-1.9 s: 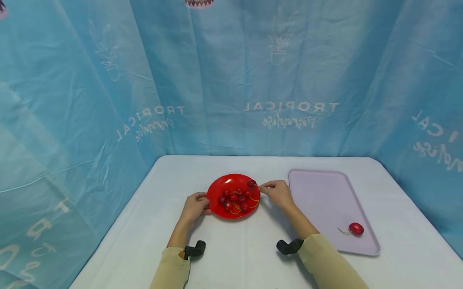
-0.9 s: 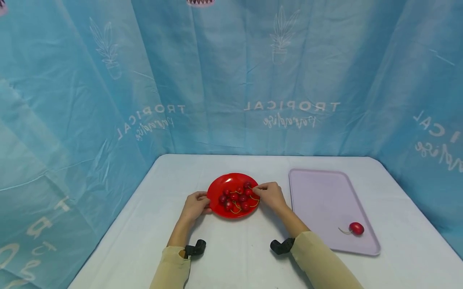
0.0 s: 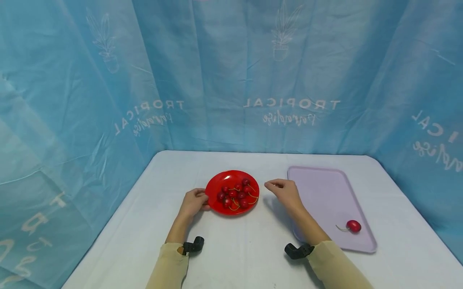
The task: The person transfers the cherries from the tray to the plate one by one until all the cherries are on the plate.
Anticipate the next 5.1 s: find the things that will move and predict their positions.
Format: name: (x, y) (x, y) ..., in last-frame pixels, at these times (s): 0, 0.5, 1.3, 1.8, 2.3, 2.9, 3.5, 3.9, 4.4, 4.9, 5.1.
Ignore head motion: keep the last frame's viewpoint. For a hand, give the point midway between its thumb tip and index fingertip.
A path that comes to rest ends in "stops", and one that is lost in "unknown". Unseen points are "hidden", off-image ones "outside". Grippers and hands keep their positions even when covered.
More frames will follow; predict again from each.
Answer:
right hand: (267, 184) (275, 190) (290, 197) (296, 202) (306, 207) (319, 213) (336, 223) (348, 229) (358, 235) stops

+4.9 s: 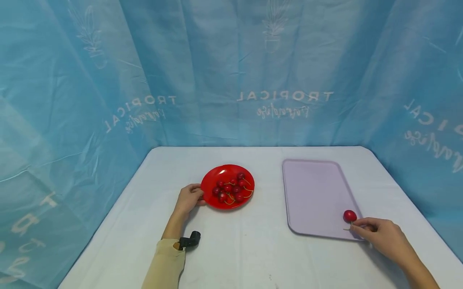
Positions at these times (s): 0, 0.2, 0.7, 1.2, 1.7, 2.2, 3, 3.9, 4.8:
red cherry with stem: (349, 216) (349, 215) (347, 217) (342, 218) (342, 220) (336, 213) (322, 198) (298, 186) (274, 184)
right hand: (354, 228) (353, 227) (353, 229) (353, 228) (353, 227) (346, 220) (331, 203) (307, 190) (284, 188)

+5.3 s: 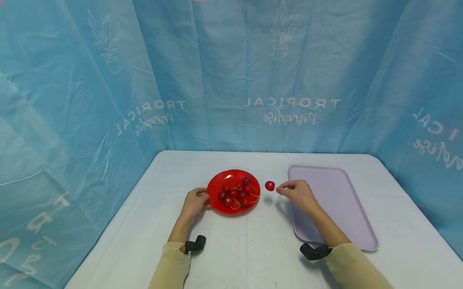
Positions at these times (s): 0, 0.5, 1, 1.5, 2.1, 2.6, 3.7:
red cherry with stem: (270, 185) (261, 184) (251, 185) (245, 183) (238, 182) (233, 183) (230, 183)
right hand: (279, 190) (271, 187) (259, 187) (253, 186) (245, 185) (240, 186) (236, 187)

